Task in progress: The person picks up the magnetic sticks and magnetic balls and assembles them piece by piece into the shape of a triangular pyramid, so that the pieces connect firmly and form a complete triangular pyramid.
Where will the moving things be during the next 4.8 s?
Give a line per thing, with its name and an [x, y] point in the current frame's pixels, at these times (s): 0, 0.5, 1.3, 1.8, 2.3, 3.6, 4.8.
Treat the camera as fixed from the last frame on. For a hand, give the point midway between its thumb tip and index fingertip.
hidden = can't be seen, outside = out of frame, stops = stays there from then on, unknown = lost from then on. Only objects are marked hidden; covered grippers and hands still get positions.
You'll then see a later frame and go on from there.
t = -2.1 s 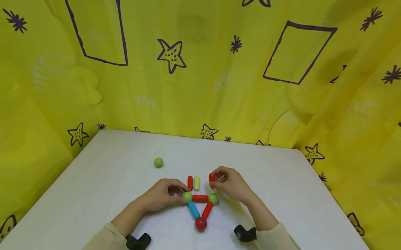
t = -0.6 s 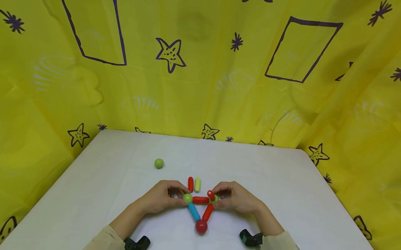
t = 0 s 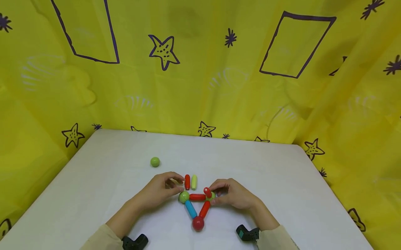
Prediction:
red magnetic stick: [187, 181] [187, 182] [187, 181] [185, 178] [186, 176] [190, 191] [190, 191]
left hand: [187, 187] [191, 180] [190, 181] [189, 178] [189, 178] [194, 194] [192, 178]

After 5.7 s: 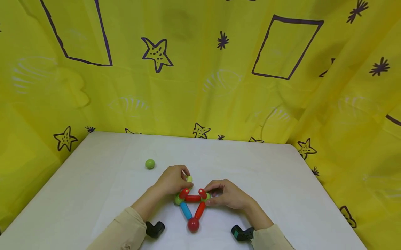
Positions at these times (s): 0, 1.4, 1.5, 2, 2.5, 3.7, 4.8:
pale yellow-green magnetic stick: [189, 181] [173, 183] [172, 186] [179, 200] [193, 208] stops
left hand: [194, 182] [177, 186] [177, 189] [185, 202] [198, 211] [191, 199] [192, 200]

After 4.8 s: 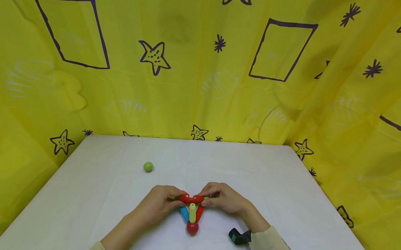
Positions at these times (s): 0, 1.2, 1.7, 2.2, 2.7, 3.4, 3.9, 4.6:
green magnetic ball: [148, 167] [148, 167] [148, 167] [148, 166] [150, 167] [174, 171] [189, 190] [193, 198]
left hand: [190, 203] [184, 194] [165, 173] [154, 166] [154, 166] [179, 172] [194, 191] [199, 201]

